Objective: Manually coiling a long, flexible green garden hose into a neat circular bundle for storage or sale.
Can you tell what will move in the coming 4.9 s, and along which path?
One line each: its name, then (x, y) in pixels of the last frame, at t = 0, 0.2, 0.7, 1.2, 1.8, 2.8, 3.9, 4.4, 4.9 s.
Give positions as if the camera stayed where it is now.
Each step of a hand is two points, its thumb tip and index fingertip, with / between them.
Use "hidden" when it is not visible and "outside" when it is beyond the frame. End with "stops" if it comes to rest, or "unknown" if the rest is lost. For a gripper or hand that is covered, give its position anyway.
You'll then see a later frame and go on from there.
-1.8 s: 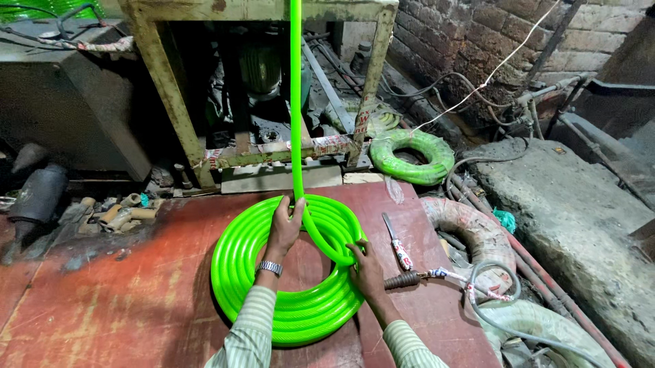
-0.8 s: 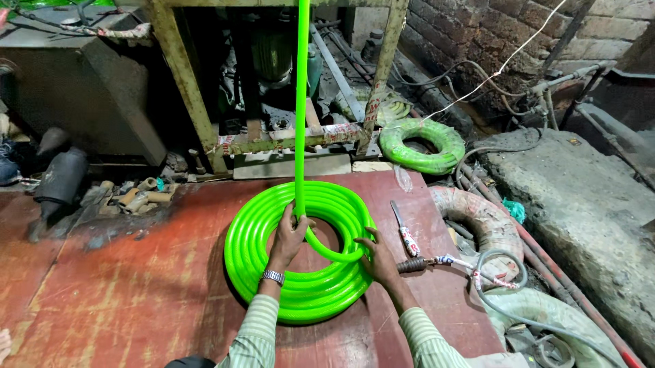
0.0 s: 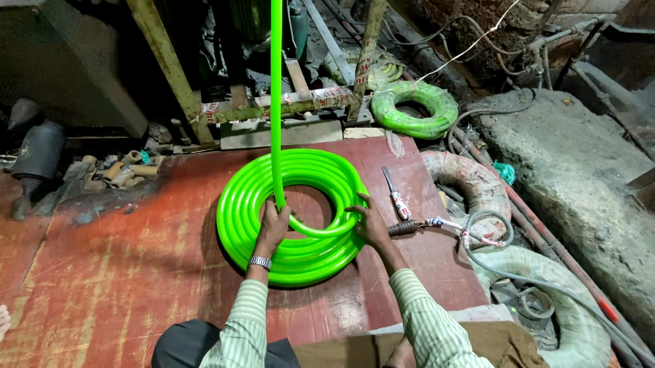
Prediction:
left hand: (292, 207)/(288, 200) (296, 214)/(291, 206) (287, 229)/(288, 224) (278, 219)/(264, 195) (253, 210)/(247, 205) (247, 214)/(245, 208) (245, 234)/(239, 230) (235, 217)/(239, 226) (219, 205)/(209, 197)
right hand: (356, 222)/(345, 209) (359, 221)/(347, 213) (349, 223)/(357, 200) (356, 218)/(363, 200) (365, 210)/(371, 195) (372, 204)/(377, 190) (365, 217)/(373, 196) (311, 278)/(316, 262) (321, 270)/(314, 265)

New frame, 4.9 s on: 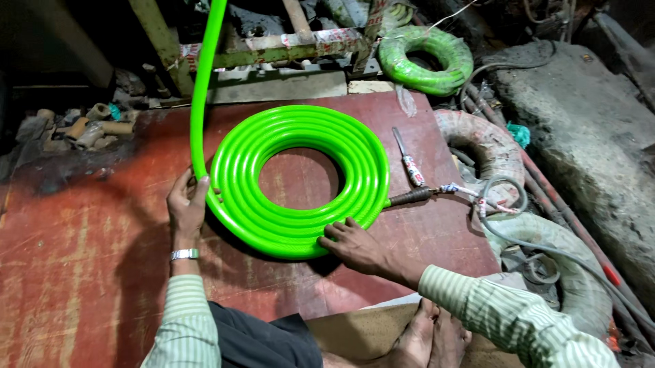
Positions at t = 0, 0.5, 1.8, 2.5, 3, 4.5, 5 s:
bright green garden hose: (302, 127) (296, 129) (295, 124) (287, 125) (286, 127) (284, 126) (290, 127)
left hand: (210, 177)/(196, 166) (210, 175)/(195, 163) (225, 172)/(220, 153) (213, 175)/(207, 154) (214, 178)/(205, 157) (216, 178)/(214, 162) (219, 177)/(217, 162)
right hand: (330, 248)/(323, 243) (323, 252)/(322, 244) (241, 169)/(247, 157) unknown

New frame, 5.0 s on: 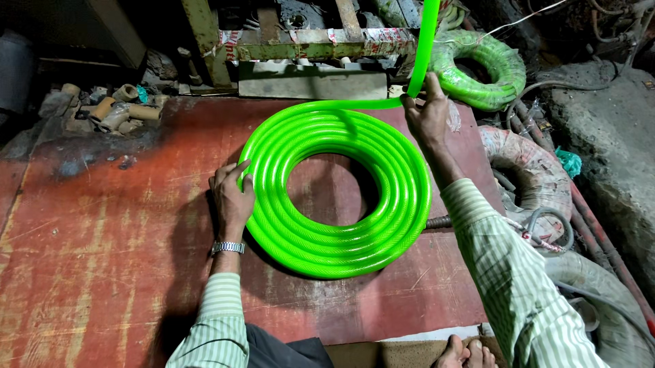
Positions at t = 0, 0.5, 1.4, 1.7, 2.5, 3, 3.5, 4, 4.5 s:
bright green garden hose: (334, 132) (334, 132) (337, 130) (337, 130) (351, 131) (347, 131) (343, 133) stops
left hand: (251, 176)/(250, 160) (250, 177)/(249, 161) (243, 175)/(246, 158) (247, 175)/(246, 159) (409, 13)/(372, 1) (389, 41)/(376, 19) (368, 73)/(348, 59) (348, 102)/(334, 95) (343, 128)/(326, 120)
right hand: (405, 95)/(414, 74) (404, 109)/(408, 97) (443, 85)/(459, 69) (428, 105)/(429, 92) (376, 148)/(385, 134) (368, 164)/(375, 147) (366, 179)/(371, 163) (366, 190)/(367, 174) (375, 195)/(376, 180)

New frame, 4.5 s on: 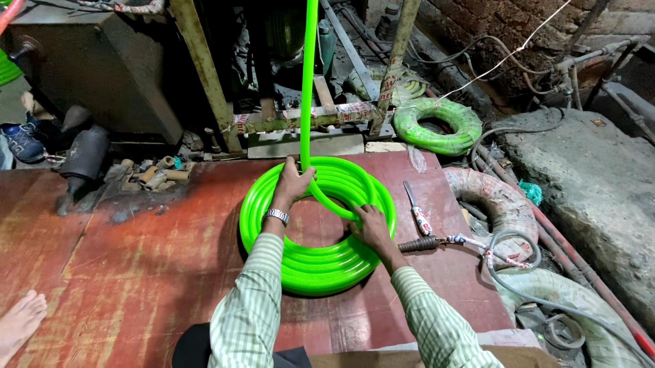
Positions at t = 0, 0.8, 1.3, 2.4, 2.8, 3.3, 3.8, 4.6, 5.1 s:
left hand: (315, 170)/(304, 166) (313, 193)/(306, 187) (305, 205)/(296, 193) (275, 206)/(268, 197) (268, 204)/(264, 211) (264, 211)/(259, 212) (259, 215)/(252, 211) (282, 220)/(272, 223) (271, 200)/(249, 188)
right hand: (351, 223)/(351, 212) (356, 231)/(355, 223) (355, 232)/(355, 222) (369, 233)/(364, 219) (373, 233)/(370, 220) (379, 227)/(371, 214) (376, 231)/(368, 218) (339, 262)/(335, 249) (347, 278)/(342, 267)

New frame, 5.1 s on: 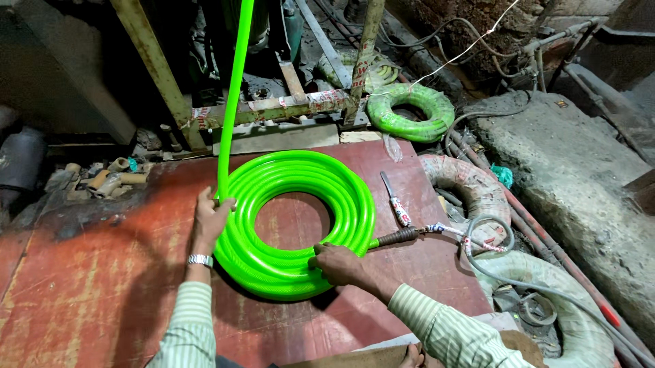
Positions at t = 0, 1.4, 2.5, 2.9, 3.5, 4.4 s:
bright green garden hose: (294, 172) (287, 173) (283, 170) (284, 168) (276, 168) (271, 171)
left hand: (238, 202)/(213, 189) (226, 205)/(221, 193) (225, 210)/(223, 190) (231, 214)/(239, 194) (225, 212)/(228, 190) (222, 211)/(224, 199)
right hand: (325, 279)/(319, 267) (274, 284)/(269, 273) (265, 285)/(263, 278) (265, 195)/(268, 189) (352, 56)/(366, 47) (331, 87)/(339, 81)

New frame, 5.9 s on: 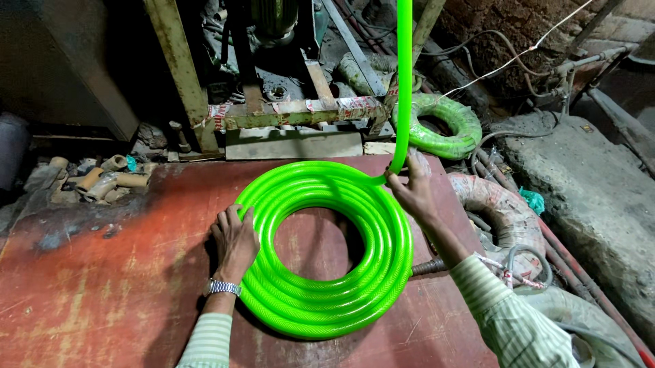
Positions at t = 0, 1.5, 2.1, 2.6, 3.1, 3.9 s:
bright green garden hose: (320, 186) (325, 187) (324, 188) (335, 192) stops
left hand: (249, 233)/(250, 211) (253, 214)/(265, 198) (263, 205)/(271, 194) (380, 70)/(352, 61) (352, 111)/(344, 103) (334, 151)/(319, 136)
right hand: (388, 171)/(392, 163) (386, 205)/(393, 197) (384, 221)/(385, 205) (382, 233)/(376, 220) (381, 236)/(375, 228) (375, 258)/(371, 245)

